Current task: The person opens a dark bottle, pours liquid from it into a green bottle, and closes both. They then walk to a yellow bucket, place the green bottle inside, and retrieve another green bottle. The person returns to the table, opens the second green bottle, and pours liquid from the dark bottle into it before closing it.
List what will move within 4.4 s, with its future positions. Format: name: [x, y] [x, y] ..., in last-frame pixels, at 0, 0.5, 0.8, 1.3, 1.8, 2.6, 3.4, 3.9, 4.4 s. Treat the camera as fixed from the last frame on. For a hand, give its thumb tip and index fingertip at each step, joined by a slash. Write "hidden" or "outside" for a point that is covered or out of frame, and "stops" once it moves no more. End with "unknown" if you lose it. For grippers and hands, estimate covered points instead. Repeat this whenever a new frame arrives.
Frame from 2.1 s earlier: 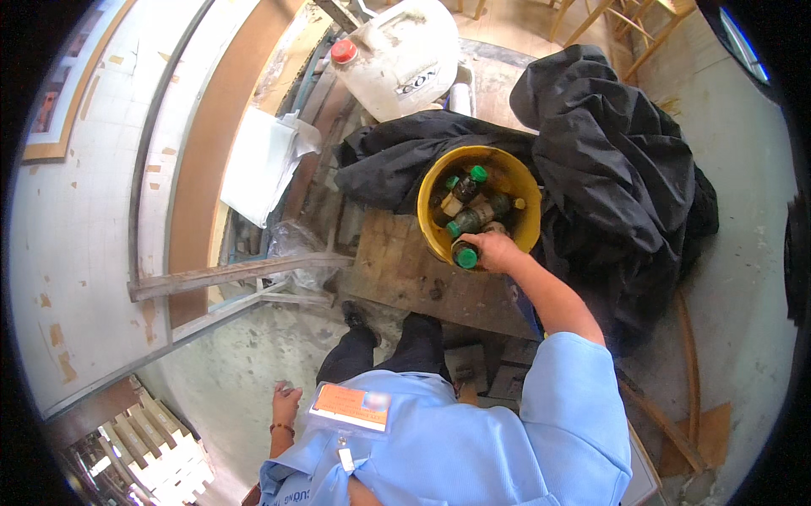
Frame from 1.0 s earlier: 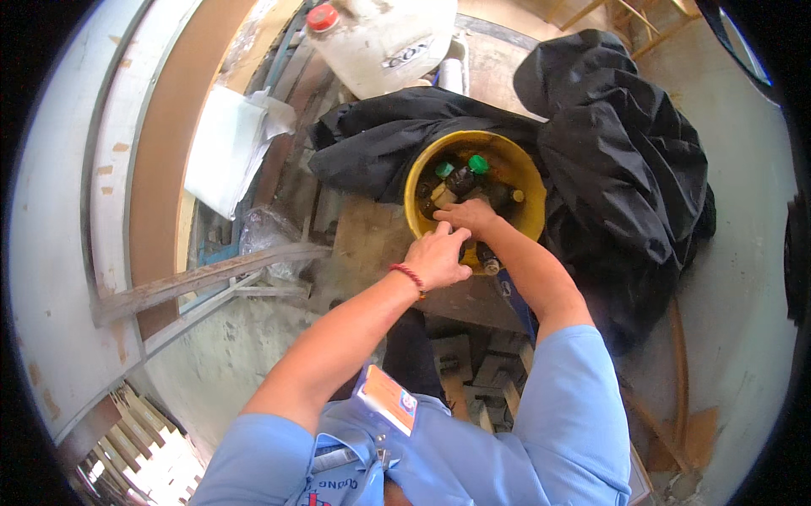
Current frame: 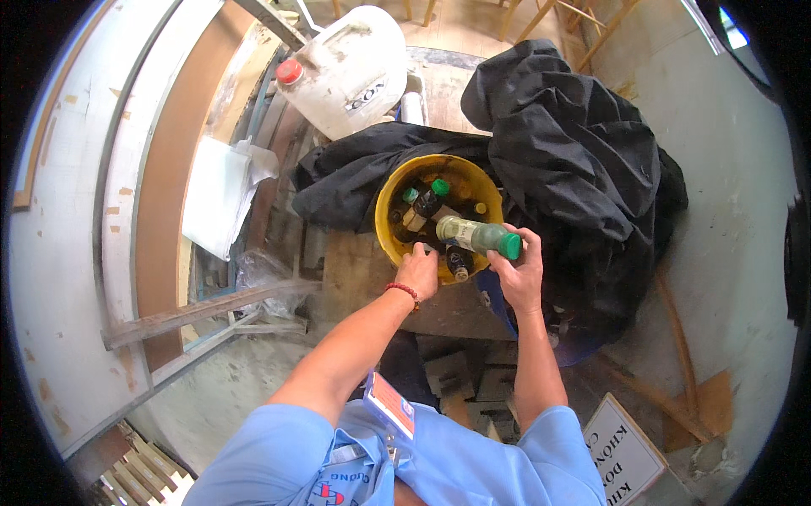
green plastic bottle with green cap and white label: [478, 235] [410, 260] [270, 325] [197, 503] outside [146, 467] [89, 384] [88, 367] [76, 342]
dark bottle with green cap: [424, 250] [432, 284] [432, 284] hidden hidden hidden hidden hidden hidden
left hand: [438, 282]/[434, 258] [368, 290]/[359, 250] [245, 352]/[281, 349] [256, 472]/[264, 464] outside/[308, 505] [249, 488]/[255, 488] [139, 426]/[142, 424] [133, 411]/[136, 413] [80, 354]/[83, 351]
right hand: [490, 252]/[512, 228] [452, 265]/[465, 222] [265, 316]/[262, 276] outside/[202, 505] outside [148, 471]/[144, 464] [92, 391]/[89, 383] [86, 370]/[85, 361] [73, 341]/[73, 334]

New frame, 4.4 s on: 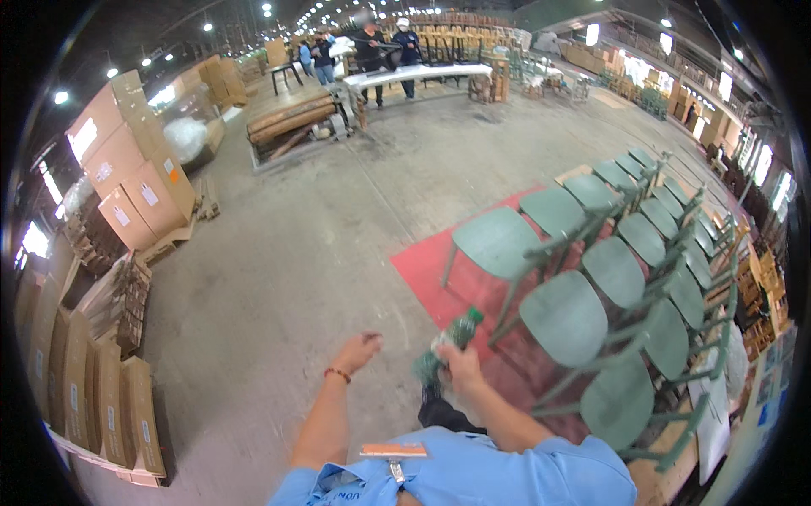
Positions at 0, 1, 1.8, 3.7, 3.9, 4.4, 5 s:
green plastic bottle with green cap and white label: [447, 344] [467, 134] [508, 118] [533, 89] [565, 87] [565, 84] [579, 82]
left hand: [374, 341]/[373, 339] [315, 241]/[312, 245] [369, 173]/[370, 177] [498, 86]/[497, 89] [525, 84]/[526, 88] [504, 94]/[504, 96] [545, 87]/[543, 90]
right hand: [451, 332]/[458, 320] [462, 131]/[470, 133] [505, 115]/[506, 119] [534, 88]/[535, 90] [564, 86]/[565, 88] [564, 83]/[566, 85] [578, 81]/[580, 83]

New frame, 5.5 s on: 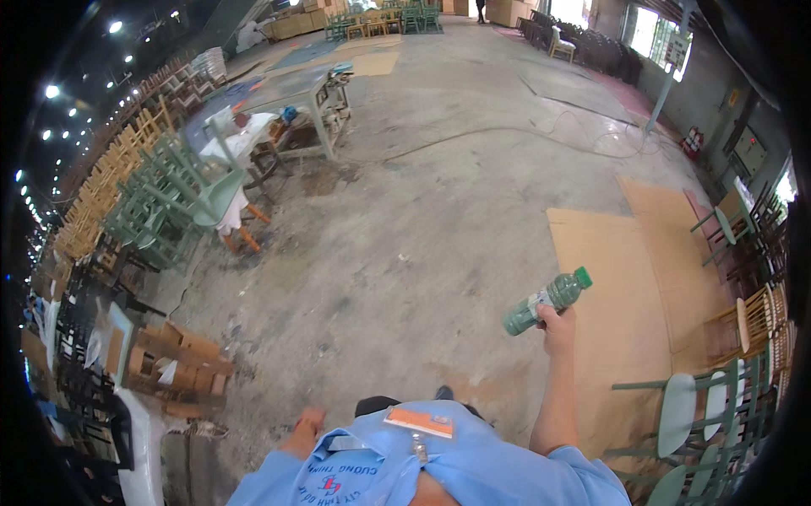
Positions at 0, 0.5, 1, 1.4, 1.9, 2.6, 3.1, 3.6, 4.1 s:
green plastic bottle with green cap and white label: [546, 301] [504, 176] [524, 125] [474, 76] [452, 45] [435, 33] [420, 43] [374, 35] [338, 32]
left hand: [331, 415]/[328, 410] [347, 312]/[344, 320] [406, 132]/[403, 138] [381, 180]/[378, 184] [376, 104]/[374, 111] [378, 89]/[379, 94] [372, 66]/[371, 70] [349, 52]/[348, 54] [339, 68]/[339, 71]
right hand: [543, 305]/[547, 293] [503, 171]/[503, 172] [521, 119]/[521, 123] [476, 72]/[475, 75] [452, 42]/[453, 44] [436, 30]/[435, 33] [417, 42]/[420, 44] [397, 54]/[400, 55] [338, 32]/[337, 33]

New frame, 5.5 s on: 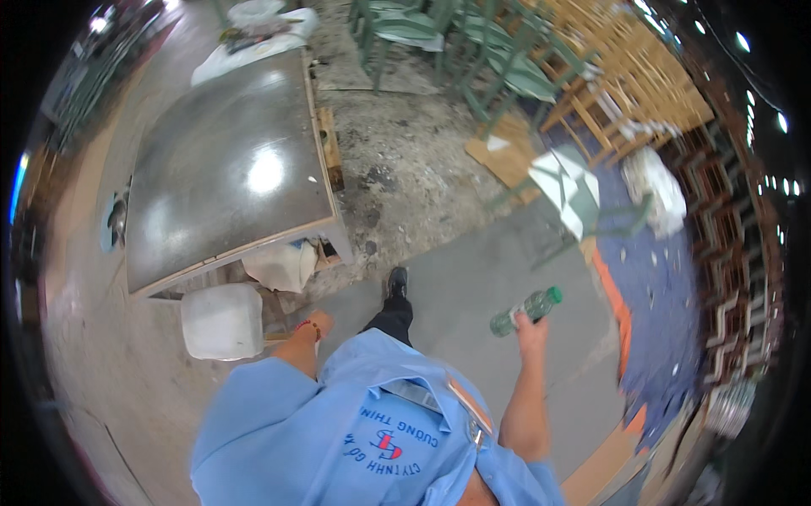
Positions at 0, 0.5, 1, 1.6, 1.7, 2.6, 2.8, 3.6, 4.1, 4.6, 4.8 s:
green plastic bottle with green cap and white label: [526, 311] [547, 253] [490, 131] [471, 94] [468, 94] [389, 55] [385, 45] [336, 38] [316, 38] [306, 24] [301, 20]
small green-stained cup: hidden [327, 133] [327, 133] hidden hidden [257, 42] [274, 64] [276, 86] [278, 79] stops
left hand: [330, 329]/[329, 329] [395, 209]/[391, 212] [386, 160]/[377, 167] [344, 138]/[329, 149] [346, 132]/[332, 143] [264, 39]/[245, 44] [280, 61]/[264, 63] [284, 82]/[260, 90] [296, 42]/[277, 45] [301, 12]/[288, 18] [296, 7]/[286, 12]
right hand: [517, 318]/[526, 311] [538, 266]/[540, 261] [488, 136]/[488, 127] [470, 98]/[472, 97] [465, 96]/[468, 95] [390, 56]/[387, 57] [386, 46]/[384, 47] [342, 39]/[332, 40] [326, 36]/[312, 38] [319, 31]/[303, 36] [312, 29]/[299, 32]

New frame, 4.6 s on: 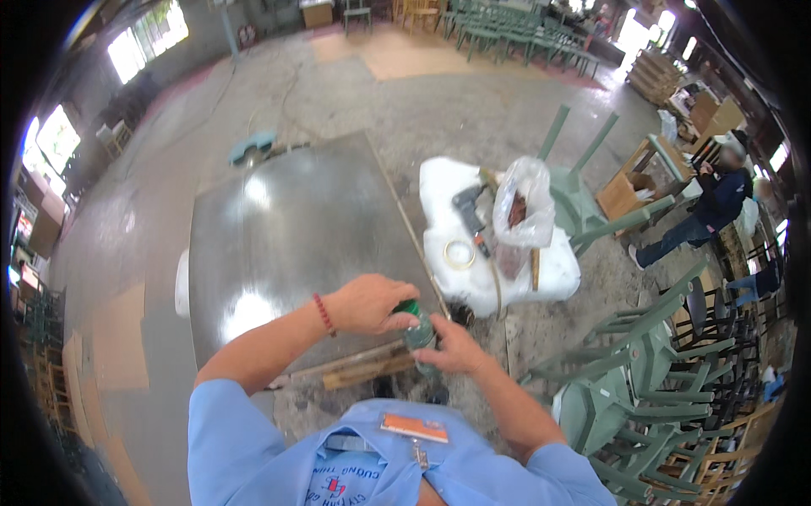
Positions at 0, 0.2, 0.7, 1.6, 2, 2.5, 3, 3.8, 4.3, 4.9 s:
green plastic bottle with green cap and white label: [418, 334] [416, 325] [425, 310] [423, 317] [406, 307] [383, 288] [333, 302] [221, 326] [234, 331] [225, 290]
left hand: [415, 326]/[411, 300] [419, 313]/[410, 297] [435, 284]/[423, 272] [418, 286]/[391, 280] [398, 268]/[376, 277] [380, 254]/[359, 262] [326, 352]/[320, 328] [207, 362]/[214, 350] [221, 348]/[230, 337] [198, 328]/[206, 309]
right hand: [416, 356]/[422, 326] [407, 348]/[419, 320] [411, 322]/[421, 305] [406, 324]/[405, 282] [386, 312]/[390, 277] [368, 291]/[375, 254] [334, 255]/[326, 257] [192, 271]/[225, 262] [202, 293]/[229, 277] [216, 222]/[251, 219]

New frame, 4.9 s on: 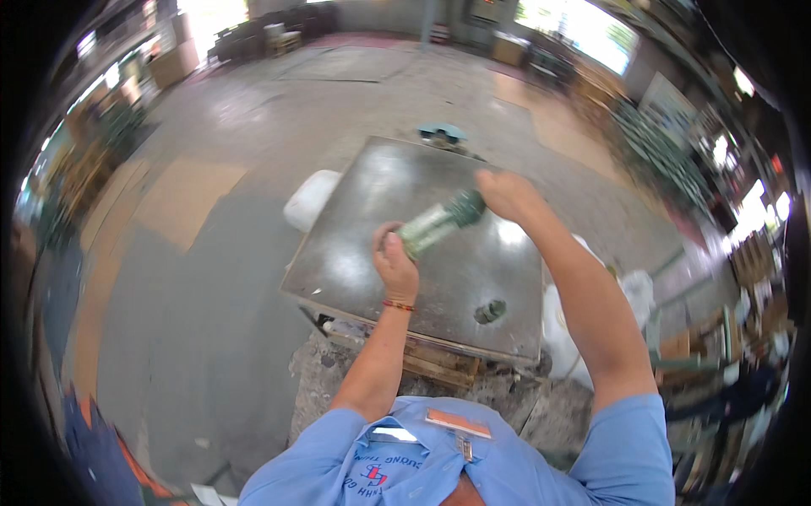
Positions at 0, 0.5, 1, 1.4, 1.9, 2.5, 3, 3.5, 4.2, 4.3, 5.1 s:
green plastic bottle with green cap and white label: [440, 223] [446, 238] [448, 277] [429, 370] [441, 370] [420, 364] [423, 359] [422, 358] [408, 363] [406, 364] [414, 366]
mallet with wooden handle: [609, 360] [609, 360] [609, 360] [609, 360] [610, 358] [629, 373] [501, 367] [451, 347] [440, 342] [437, 345] [451, 345]
left hand: [388, 233]/[399, 225] [412, 245]/[432, 243] [412, 271]/[435, 284] [411, 366]/[420, 376] [448, 396]/[434, 374] [432, 390]/[414, 374] [429, 382]/[409, 370] [427, 378]/[411, 369] [397, 362]/[410, 372] [393, 359]/[408, 370] [406, 368]/[411, 377]
right hand: [481, 173]/[491, 191] [466, 188]/[487, 212] [461, 255]/[479, 257] [445, 361]/[451, 347] [587, 365]/[592, 366] [609, 389]/[611, 388] [503, 410]/[508, 394] [466, 381]/[470, 360] [459, 374]/[461, 355] [458, 375]/[460, 355] [467, 377]/[469, 357]

